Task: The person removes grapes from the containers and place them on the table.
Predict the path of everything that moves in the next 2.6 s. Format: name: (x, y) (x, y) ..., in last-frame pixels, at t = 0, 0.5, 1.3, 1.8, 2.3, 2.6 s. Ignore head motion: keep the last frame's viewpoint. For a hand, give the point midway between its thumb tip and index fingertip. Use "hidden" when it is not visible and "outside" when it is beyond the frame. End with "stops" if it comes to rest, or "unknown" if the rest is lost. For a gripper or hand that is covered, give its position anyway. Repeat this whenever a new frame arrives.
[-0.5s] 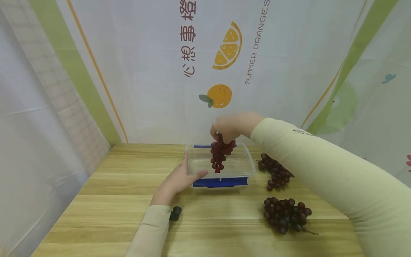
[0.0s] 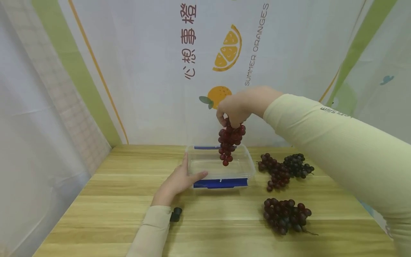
bunch of red grapes: (230, 141) (247, 134) (315, 155) (341, 181) (348, 203) (340, 208)
right hand: (229, 126) (251, 120) (320, 141) (350, 170) (354, 190) (345, 197)

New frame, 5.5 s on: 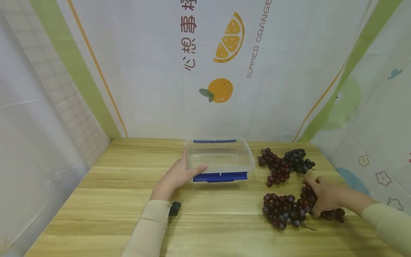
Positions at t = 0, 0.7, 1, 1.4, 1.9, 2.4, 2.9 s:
bunch of red grapes: (319, 206) (319, 206) (320, 206) (321, 206) (325, 210) (328, 210) (330, 213)
right hand: (305, 196) (308, 202) (308, 202) (308, 200) (312, 204) (312, 200) unknown

